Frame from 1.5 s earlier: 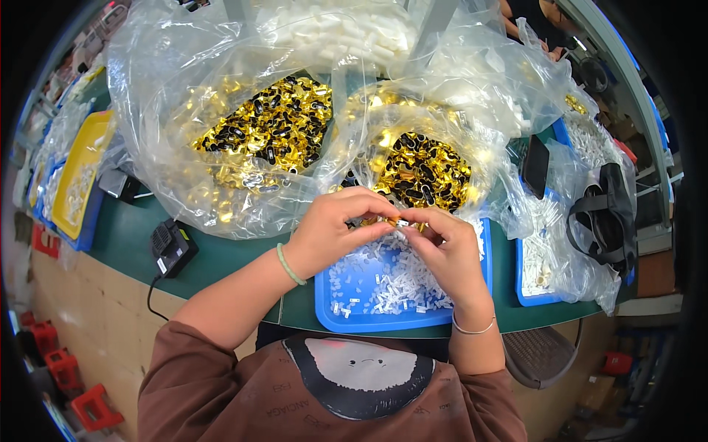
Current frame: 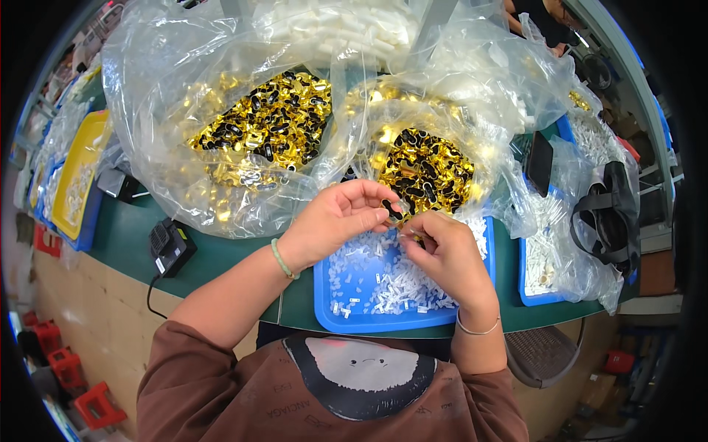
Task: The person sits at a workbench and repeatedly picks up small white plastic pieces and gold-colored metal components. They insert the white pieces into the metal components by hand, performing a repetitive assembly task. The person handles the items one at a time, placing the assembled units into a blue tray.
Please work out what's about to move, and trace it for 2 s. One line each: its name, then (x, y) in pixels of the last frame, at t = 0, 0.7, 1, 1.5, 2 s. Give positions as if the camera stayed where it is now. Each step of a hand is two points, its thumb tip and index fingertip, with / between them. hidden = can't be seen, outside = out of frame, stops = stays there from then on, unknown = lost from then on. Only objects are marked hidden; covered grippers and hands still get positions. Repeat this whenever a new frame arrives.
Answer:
left hand: (383, 212)/(394, 196) (385, 210)/(396, 199) (389, 213)/(404, 195) (394, 221)/(407, 200) (395, 225)/(408, 203)
right hand: (407, 244)/(412, 236) (410, 227)/(416, 223) (414, 224)/(416, 220) (416, 221)/(419, 219) (417, 225)/(417, 225)

